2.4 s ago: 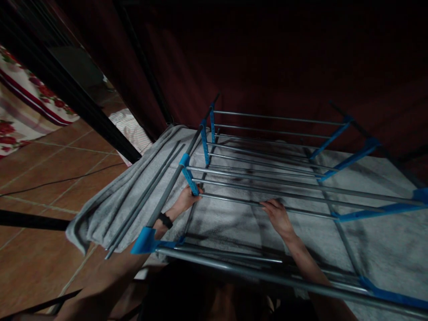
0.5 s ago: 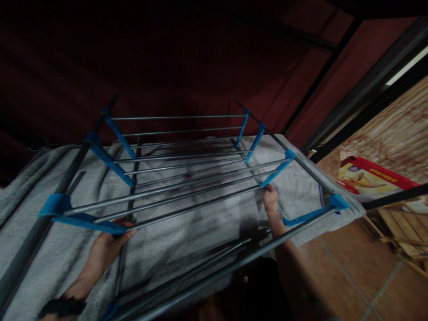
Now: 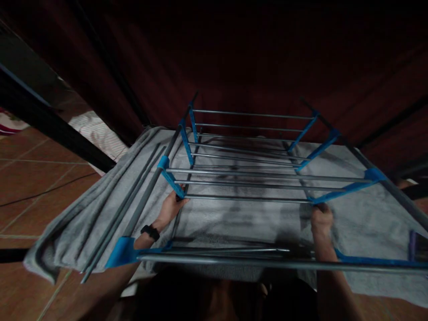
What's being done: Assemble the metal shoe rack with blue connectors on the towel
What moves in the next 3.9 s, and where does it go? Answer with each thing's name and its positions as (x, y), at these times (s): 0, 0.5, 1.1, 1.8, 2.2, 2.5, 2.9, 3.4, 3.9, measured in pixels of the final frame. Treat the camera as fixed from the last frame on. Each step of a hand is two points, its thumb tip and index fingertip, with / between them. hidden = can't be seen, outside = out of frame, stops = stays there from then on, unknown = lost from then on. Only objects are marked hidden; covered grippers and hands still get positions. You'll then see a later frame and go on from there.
left hand: (190, 198)/(186, 188) (190, 200)/(188, 192) (188, 201)/(190, 192) (188, 199)/(189, 193) stops
right hand: (316, 208)/(313, 204) (311, 206)/(313, 201) (203, 202)/(199, 200) stops

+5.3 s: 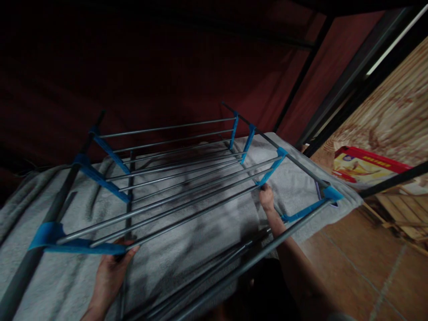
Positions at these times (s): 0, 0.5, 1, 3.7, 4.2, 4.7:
thin metal rod: (206, 210) (207, 211) (210, 211) (213, 228) (211, 213) (205, 211)
left hand: (138, 246)/(134, 243) (139, 248)/(133, 239) (139, 250)/(131, 241) (233, 292)/(243, 280) (237, 214)/(240, 206) (250, 192)/(252, 190)

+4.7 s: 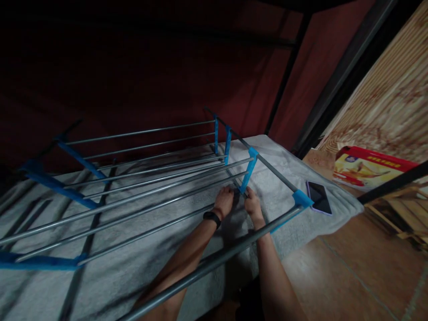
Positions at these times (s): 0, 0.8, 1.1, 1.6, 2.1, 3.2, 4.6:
thin metal rod: (177, 220) (177, 218) (176, 219) (174, 220) (174, 220) (168, 221) (178, 220)
left hand: (232, 198)/(235, 197) (236, 194)/(240, 189) (236, 195)/(240, 189) (236, 196)/(239, 191) (235, 197)/(238, 191) (236, 198)/(238, 198) (238, 201)/(239, 200)

